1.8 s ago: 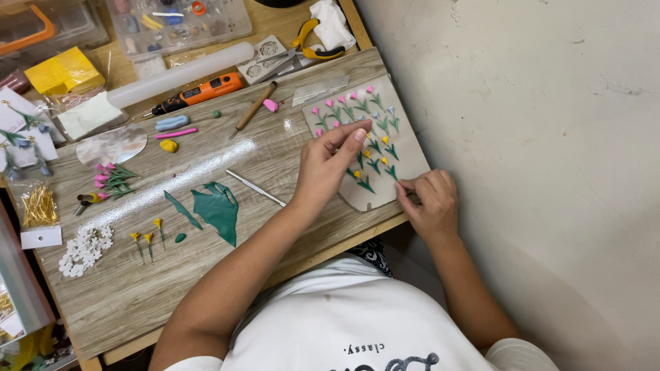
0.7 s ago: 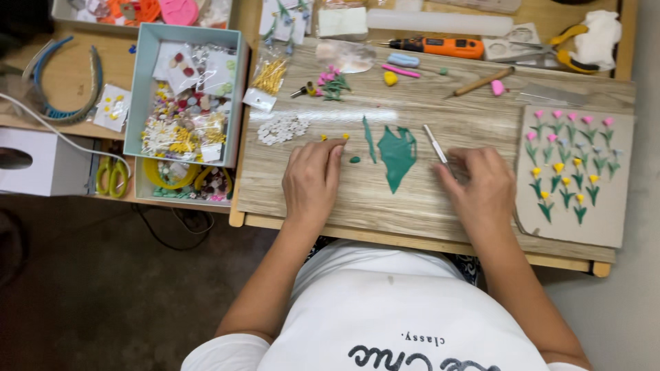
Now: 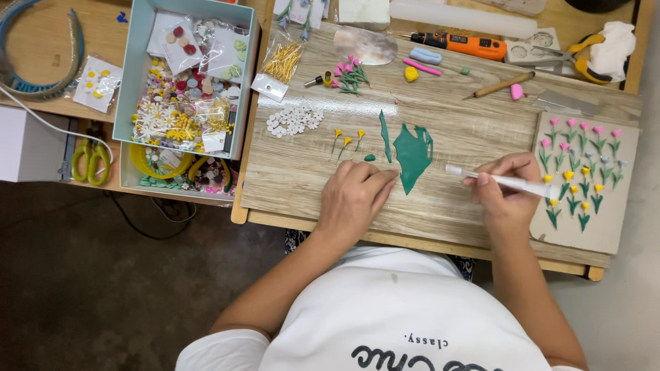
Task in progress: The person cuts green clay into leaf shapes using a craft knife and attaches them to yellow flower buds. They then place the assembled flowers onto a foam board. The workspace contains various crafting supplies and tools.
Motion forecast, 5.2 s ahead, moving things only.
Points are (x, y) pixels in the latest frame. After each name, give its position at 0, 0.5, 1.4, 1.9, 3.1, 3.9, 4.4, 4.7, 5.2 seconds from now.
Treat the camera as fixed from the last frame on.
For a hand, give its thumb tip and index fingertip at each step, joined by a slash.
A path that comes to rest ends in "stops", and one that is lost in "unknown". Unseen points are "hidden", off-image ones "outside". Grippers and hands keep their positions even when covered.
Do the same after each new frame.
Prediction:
silver craft knife: (502, 180) (452, 190) (449, 199) (447, 205) (437, 226) (439, 231) (460, 223) (470, 219) (471, 215)
left hand: (392, 182)/(393, 174) (393, 188)/(394, 179) (382, 178)/(385, 172) (380, 180)/(388, 173) (379, 183)/(390, 178) (389, 193)/(387, 181) (395, 199)/(392, 184) (400, 190)/(395, 183) (399, 191)/(394, 188)
right hand: (481, 171)/(498, 174) (431, 176)/(437, 165) (415, 191)/(422, 189) (414, 195)/(420, 195) (413, 206)/(418, 209) (418, 213)/(421, 215) (433, 204)/(437, 205) (441, 199)/(450, 202) (444, 195)/(451, 195)

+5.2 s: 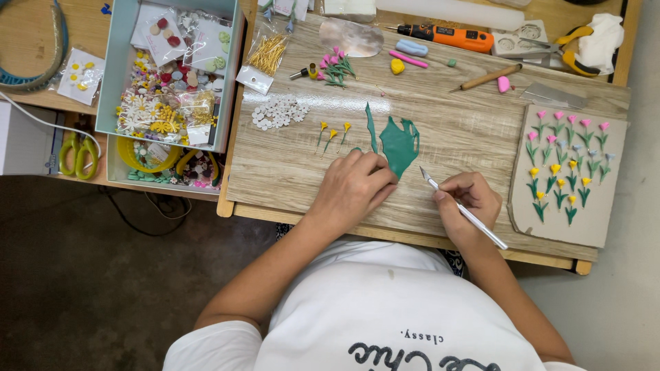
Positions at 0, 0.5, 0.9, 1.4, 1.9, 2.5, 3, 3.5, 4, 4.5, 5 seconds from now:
silver craft knife: (464, 209) (464, 207) (452, 199) (431, 162) (419, 161) (427, 193) (436, 214) (461, 210) (466, 204) (459, 189) (436, 177)
left hand: (393, 185)/(387, 182) (370, 158)/(368, 155) (367, 179)/(363, 174) (367, 176)/(365, 150) (362, 168)/(364, 149) (363, 168)/(365, 151) (376, 153)/(380, 137) (379, 147)/(377, 142) (388, 181)/(388, 175) (378, 128)/(375, 123) (368, 116)/(368, 112)
right hand: (438, 189)/(446, 189) (442, 185)/(447, 183) (428, 176)/(439, 167) (403, 149)/(404, 146) (395, 147)/(398, 150) (401, 176)/(406, 181) (413, 200)/(417, 204) (434, 196)/(434, 197) (438, 185)/(437, 189) (432, 170)/(431, 170) (414, 159)/(414, 156)

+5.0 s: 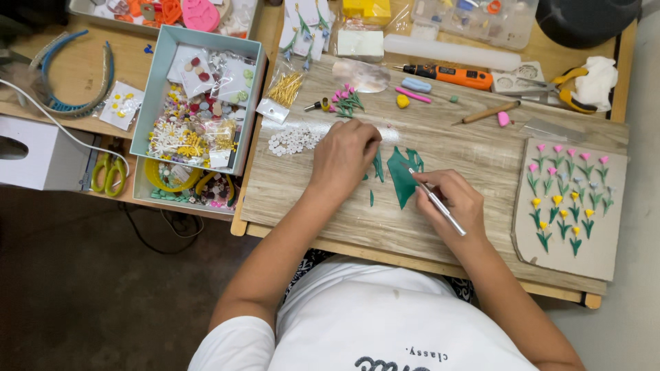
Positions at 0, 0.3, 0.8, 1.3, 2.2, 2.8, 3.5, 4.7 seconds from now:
silver craft knife: (437, 203) (427, 195) (428, 170) (422, 173) (423, 181) (424, 187) (428, 183) (460, 185)
left hand: (374, 145)/(374, 141) (371, 146)/(375, 141) (368, 158)/(374, 150) (365, 170)/(371, 165) (366, 172)/(371, 167) (367, 172)/(371, 167) (368, 173)/(371, 167) (389, 168)/(385, 166)
right hand: (417, 186)/(417, 183) (411, 181)/(412, 177) (408, 169)/(405, 162) (401, 173)/(400, 164) (401, 178)/(404, 174) (401, 183)/(404, 180) (404, 179)/(404, 178) (436, 175)/(433, 172)

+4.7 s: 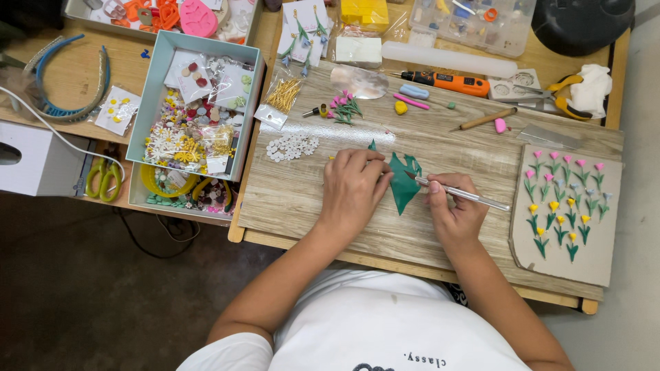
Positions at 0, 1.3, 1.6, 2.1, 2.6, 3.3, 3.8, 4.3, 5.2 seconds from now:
silver craft knife: (459, 193) (464, 194) (464, 194) (462, 194) (461, 192) (457, 194) (437, 192) (433, 192) (430, 202)
left hand: (388, 175)/(385, 173) (390, 182)/(388, 179) (388, 179)/(389, 170) (386, 173)/(385, 170) (379, 203)/(377, 201) (379, 218)/(381, 198) (368, 197)/(371, 180) stops
right hand: (435, 182)/(432, 179) (438, 184)/(436, 182) (438, 184)/(437, 181) (438, 183)/(436, 181) (436, 183)/(436, 180) (433, 184)/(430, 182) (413, 188)/(407, 183) (410, 188)/(405, 183) (407, 196)/(410, 196)

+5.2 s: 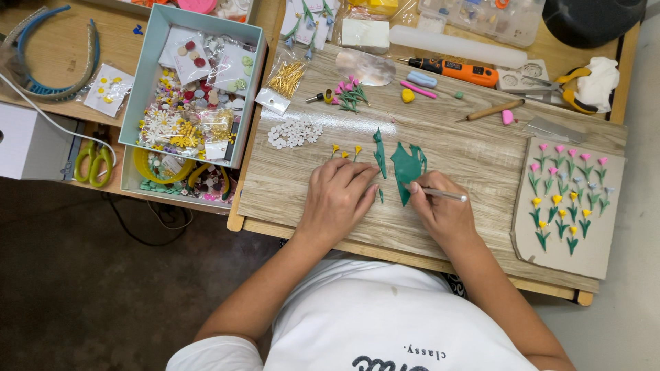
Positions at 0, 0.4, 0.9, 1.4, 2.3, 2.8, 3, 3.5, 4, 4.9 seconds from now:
silver craft knife: (435, 193) (437, 193) (445, 196) (438, 195) (472, 196) (477, 195) (476, 195) (463, 200) (446, 199) (445, 207)
left hand: (376, 187)/(378, 171) (376, 187)/(378, 170) (375, 187)/(377, 171) (376, 187)/(377, 170) (402, 187)/(398, 178) (399, 168)/(396, 165) (385, 176)/(382, 174) (369, 204)/(362, 199) (364, 181)/(369, 167) (369, 184)/(371, 175)
right hand: (412, 187)/(415, 187) (412, 187)/(414, 190) (418, 187)/(416, 193) (409, 186)/(410, 190) (450, 181)/(447, 176) (453, 182)/(450, 178) (452, 182)/(448, 178) (436, 188)/(435, 184) (423, 194)/(417, 189) (420, 197)/(418, 197)

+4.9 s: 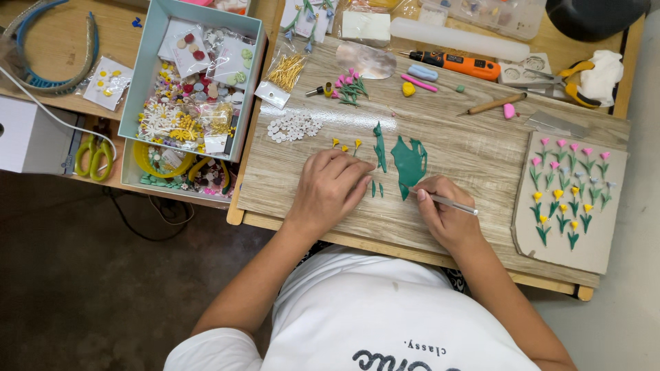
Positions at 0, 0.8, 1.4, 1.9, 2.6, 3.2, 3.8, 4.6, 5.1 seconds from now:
silver craft knife: (444, 201) (443, 214) (445, 212) (446, 211) (472, 210) (470, 210) (465, 209) (430, 177) (439, 206)
small green clay leaf: hidden hidden (407, 203) (407, 202) hidden hidden (353, 185) hidden hidden
left hand: (369, 177)/(371, 168) (381, 184)/(382, 175) (394, 191)/(395, 184) (398, 197)/(398, 189) (405, 197)/(401, 191) (365, 182)/(364, 179) (356, 198)/(349, 195) (367, 168)/(372, 158) (368, 163)/(371, 157)
right hand: (420, 191)/(417, 191) (420, 202)/(421, 209) (422, 202)/(423, 211) (420, 202)/(420, 208) (455, 198)/(445, 197) (454, 198)/(446, 196) (446, 196)/(440, 193) (406, 163)/(405, 160) (413, 186)/(411, 188)

